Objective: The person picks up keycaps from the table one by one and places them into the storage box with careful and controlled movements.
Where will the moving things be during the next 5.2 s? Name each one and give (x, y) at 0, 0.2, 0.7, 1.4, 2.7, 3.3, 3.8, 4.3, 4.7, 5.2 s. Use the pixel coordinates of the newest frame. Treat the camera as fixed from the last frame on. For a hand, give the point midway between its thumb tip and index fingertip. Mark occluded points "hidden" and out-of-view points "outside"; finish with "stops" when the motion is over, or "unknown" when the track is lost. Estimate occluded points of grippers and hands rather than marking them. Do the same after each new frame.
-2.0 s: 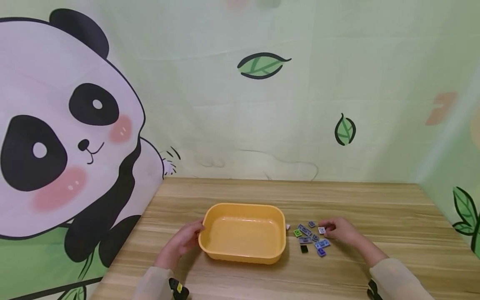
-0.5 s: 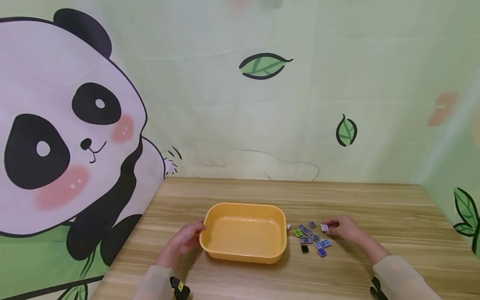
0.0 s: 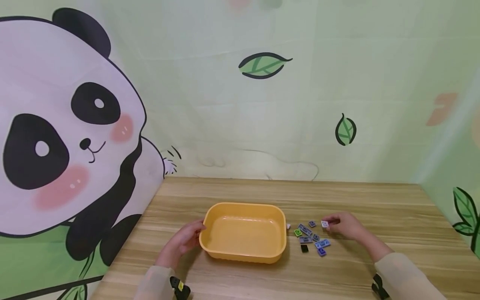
white square keycap: (325, 224) (326, 223) (326, 220) (320, 218) (313, 210) (309, 210) (301, 209) (291, 211) (284, 211) (275, 210)
right hand: (316, 219) (317, 218) (318, 215) (311, 212) (305, 207) (301, 206) (293, 206) (284, 208) (277, 207) (269, 206)

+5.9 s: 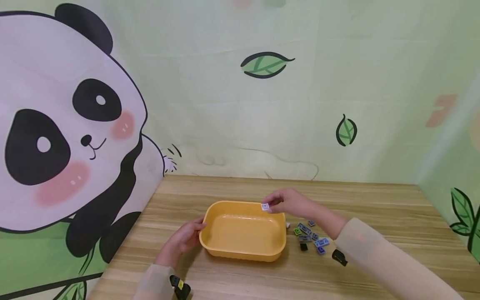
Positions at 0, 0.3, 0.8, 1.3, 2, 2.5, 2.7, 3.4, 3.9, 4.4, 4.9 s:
white square keycap: (265, 207) (260, 206) (246, 207) (240, 207) (232, 205) (227, 204) (224, 207) (223, 206) (225, 211) (224, 215) (225, 219)
right hand: (260, 203) (256, 203) (244, 204) (237, 204) (230, 202) (226, 202) (223, 203) (222, 203) (223, 207) (223, 211) (225, 214)

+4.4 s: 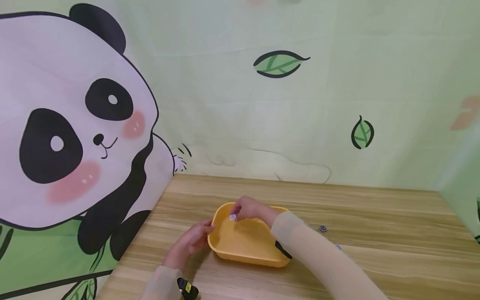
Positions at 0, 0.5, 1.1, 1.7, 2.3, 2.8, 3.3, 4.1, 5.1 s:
white square keycap: (233, 217) (234, 221) (235, 223) (231, 227) stops
right hand: (232, 213) (234, 216) (234, 218) (230, 221) (227, 223) (226, 224) (227, 218) (230, 213) (255, 205)

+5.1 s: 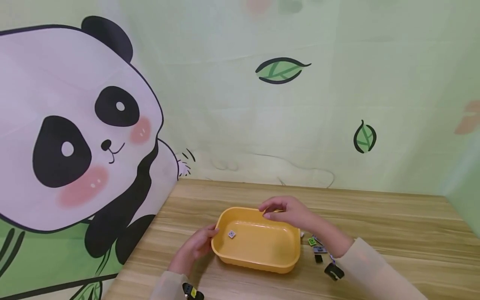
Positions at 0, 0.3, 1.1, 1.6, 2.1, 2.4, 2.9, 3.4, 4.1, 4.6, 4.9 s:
right hand: (257, 209) (270, 209) (319, 222) (329, 224) (326, 221) (325, 221) (321, 222) (320, 224) stops

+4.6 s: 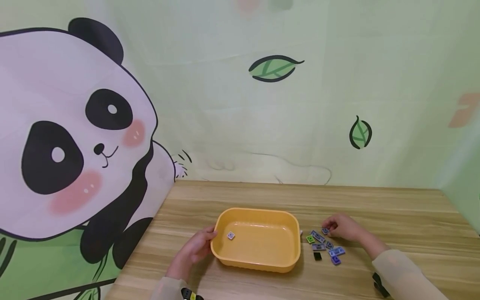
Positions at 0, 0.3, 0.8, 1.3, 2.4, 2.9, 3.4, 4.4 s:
blue-gray square keycap: (325, 231) (326, 230) (328, 227) (329, 224) (326, 217) (318, 216) (308, 209) (290, 202)
right hand: (317, 224) (317, 223) (319, 221) (320, 220) (317, 213) (309, 211) (299, 206) (284, 199)

